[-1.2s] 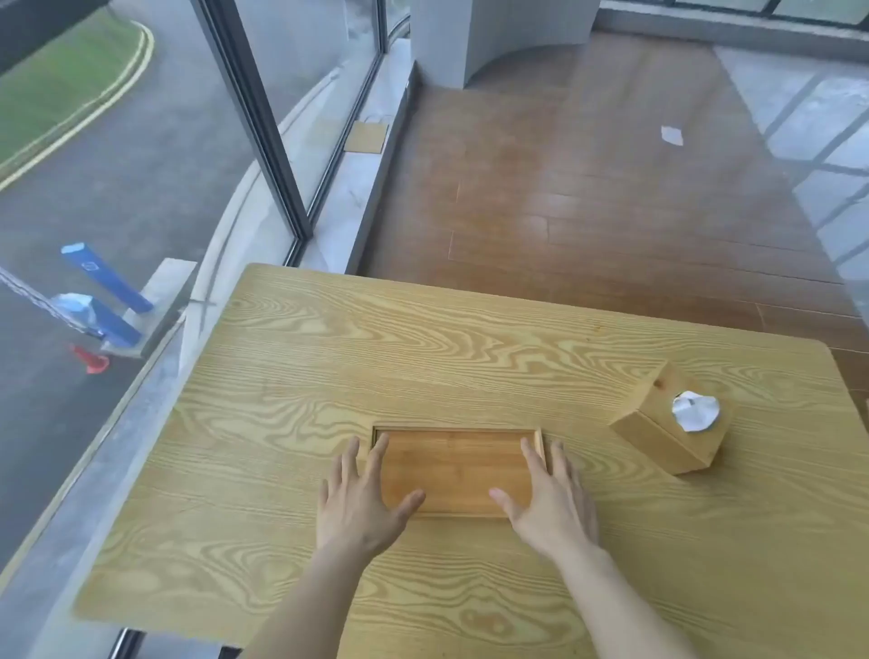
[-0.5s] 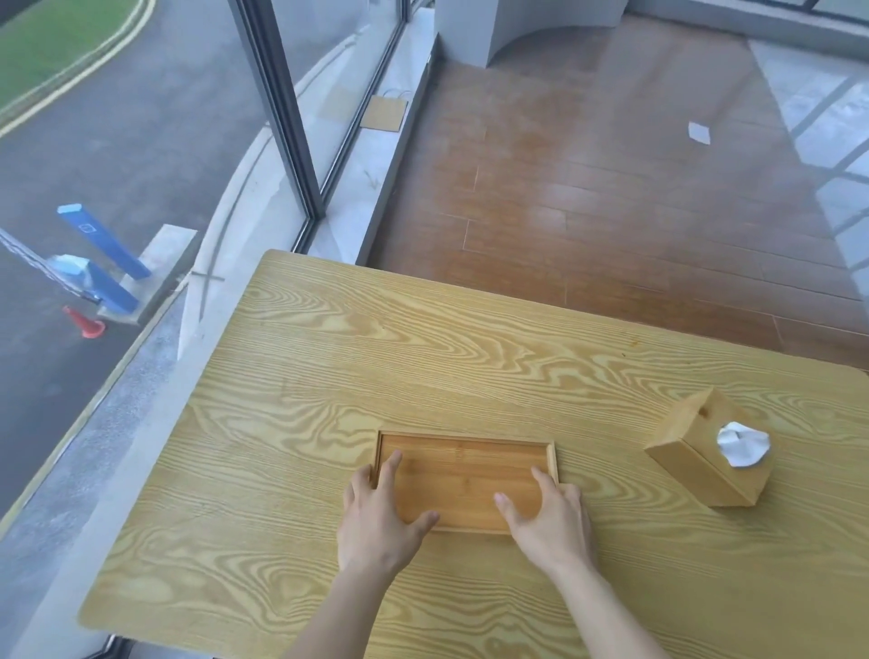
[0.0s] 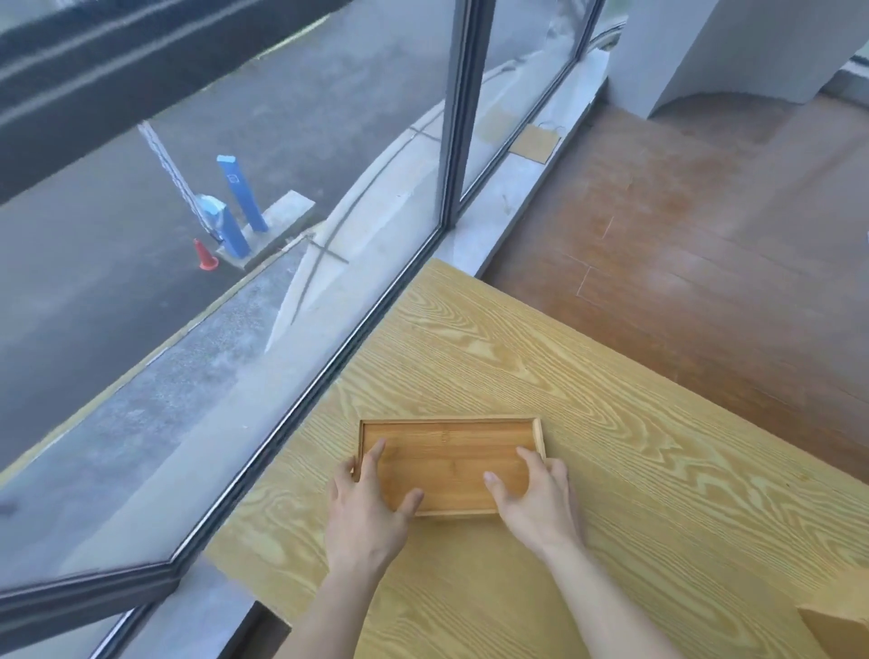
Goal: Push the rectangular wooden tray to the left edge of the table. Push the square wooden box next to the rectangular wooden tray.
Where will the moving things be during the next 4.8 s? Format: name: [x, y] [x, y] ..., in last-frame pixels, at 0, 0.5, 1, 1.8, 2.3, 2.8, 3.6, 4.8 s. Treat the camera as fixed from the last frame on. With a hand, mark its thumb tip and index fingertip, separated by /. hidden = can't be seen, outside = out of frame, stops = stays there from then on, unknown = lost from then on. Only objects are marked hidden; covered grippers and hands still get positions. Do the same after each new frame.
rectangular wooden tray: [451, 466] [364, 420] [364, 424] [364, 412] [361, 413] [386, 393] stops
square wooden tissue box: [839, 635] [839, 635] [839, 635] [839, 635] [839, 635] [839, 635] [839, 635] [823, 606]
left hand: [419, 488]/[378, 439] [341, 466]/[305, 440] [338, 471]/[297, 442] [373, 465]/[344, 421] [377, 453]/[351, 409] [459, 425]/[427, 354] outside outside/[848, 590]
right hand: [487, 472]/[519, 448] [386, 386]/[415, 367] [387, 396]/[405, 358] [379, 438]/[392, 377] [383, 427]/[413, 373] [498, 435]/[556, 378] outside outside

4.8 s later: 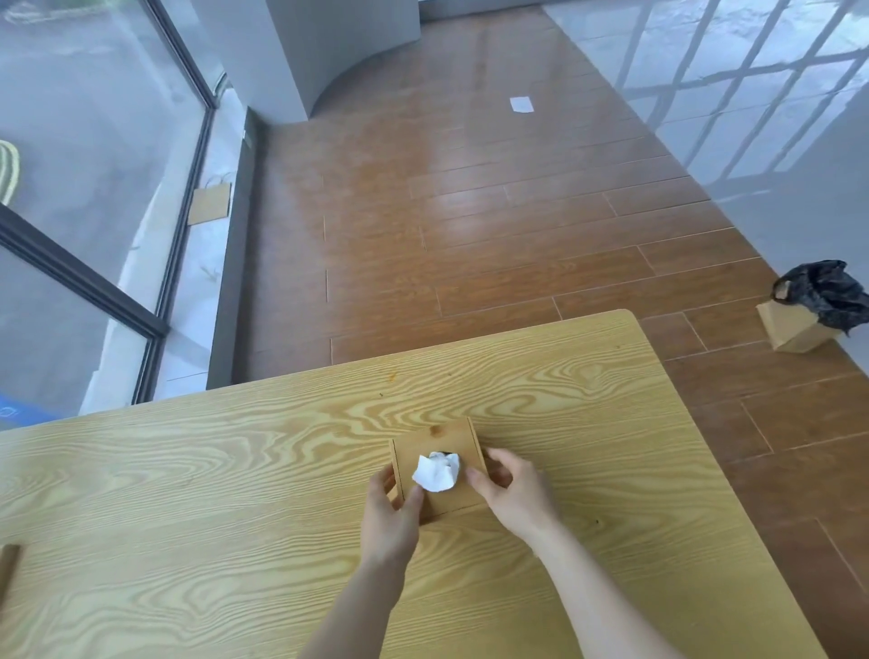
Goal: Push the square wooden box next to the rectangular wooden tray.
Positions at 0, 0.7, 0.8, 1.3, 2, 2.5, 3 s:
square wooden tissue box: [439, 470] [369, 479] [335, 481] [73, 498] outside outside outside
left hand: [421, 487]/[394, 465] [326, 500]/[316, 470] [281, 502]/[273, 470] outside outside outside outside
right hand: [466, 472]/[481, 454] [375, 491]/[404, 470] [335, 493]/[368, 473] [23, 514]/[89, 487] outside outside outside

